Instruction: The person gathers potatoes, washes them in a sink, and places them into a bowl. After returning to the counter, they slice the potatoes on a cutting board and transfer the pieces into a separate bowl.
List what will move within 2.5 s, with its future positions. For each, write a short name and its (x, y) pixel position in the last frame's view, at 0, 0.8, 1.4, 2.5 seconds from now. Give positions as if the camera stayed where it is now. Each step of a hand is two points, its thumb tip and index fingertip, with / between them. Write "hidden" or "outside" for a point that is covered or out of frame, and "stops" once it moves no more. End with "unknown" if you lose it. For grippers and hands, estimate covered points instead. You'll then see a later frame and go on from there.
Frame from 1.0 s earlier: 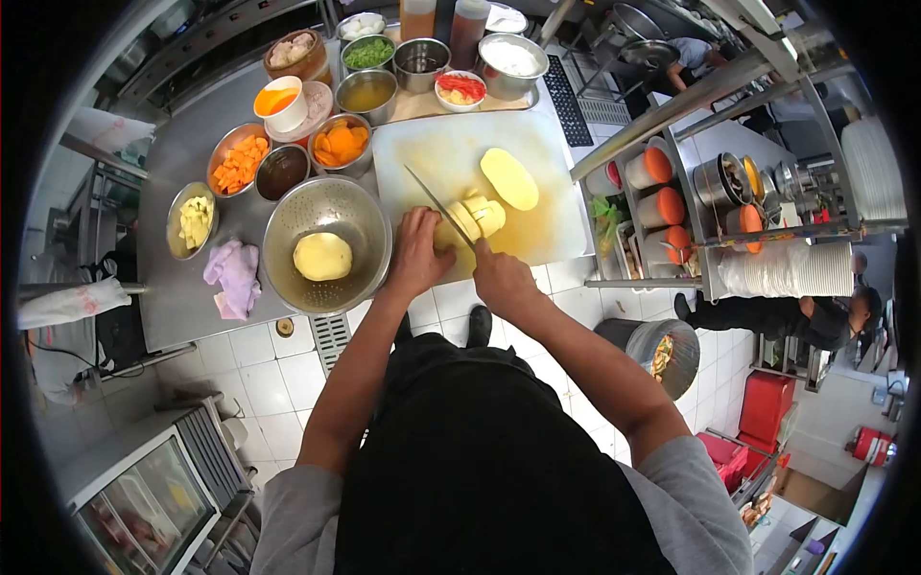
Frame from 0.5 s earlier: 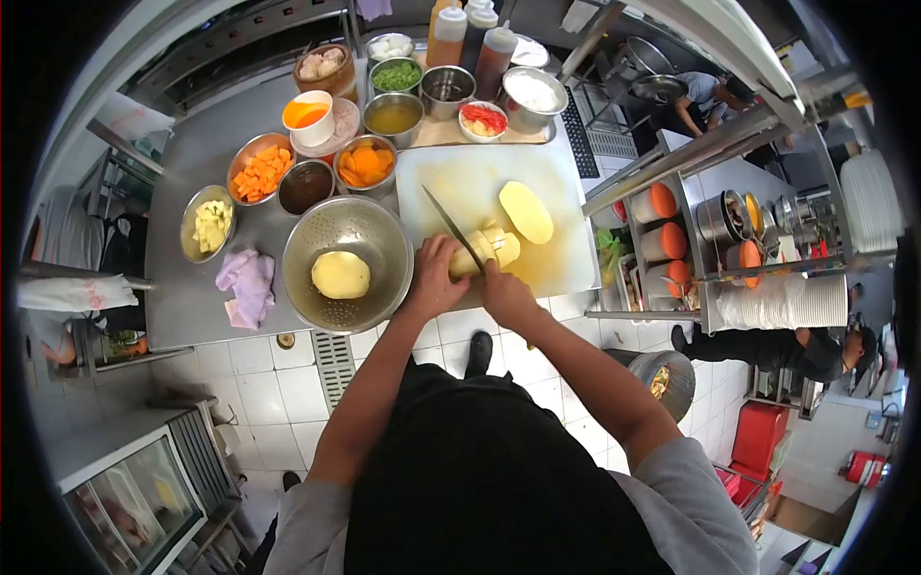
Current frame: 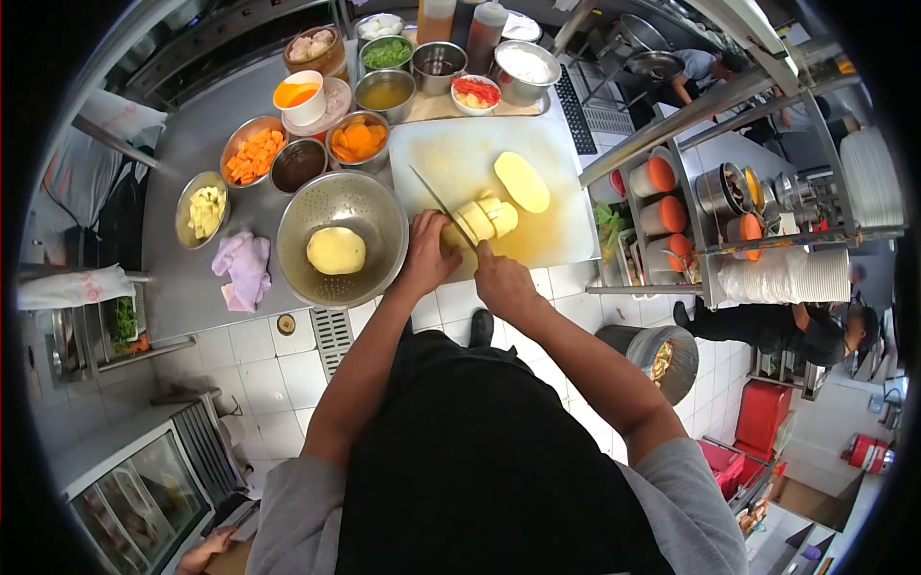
chef's knife with orange handle: (465, 234) (533, 190) (565, 191) (565, 191)
bunch of cut potato pieces: (482, 221) (486, 221) (492, 217) (481, 196)
left hand: (453, 248)/(449, 224) (481, 259)/(467, 201) (486, 238)/(471, 207) (461, 183)/(456, 178)
right hand: (480, 272)/(486, 251) (537, 226)/(545, 208) (538, 234)/(544, 202) (496, 170)/(482, 162)

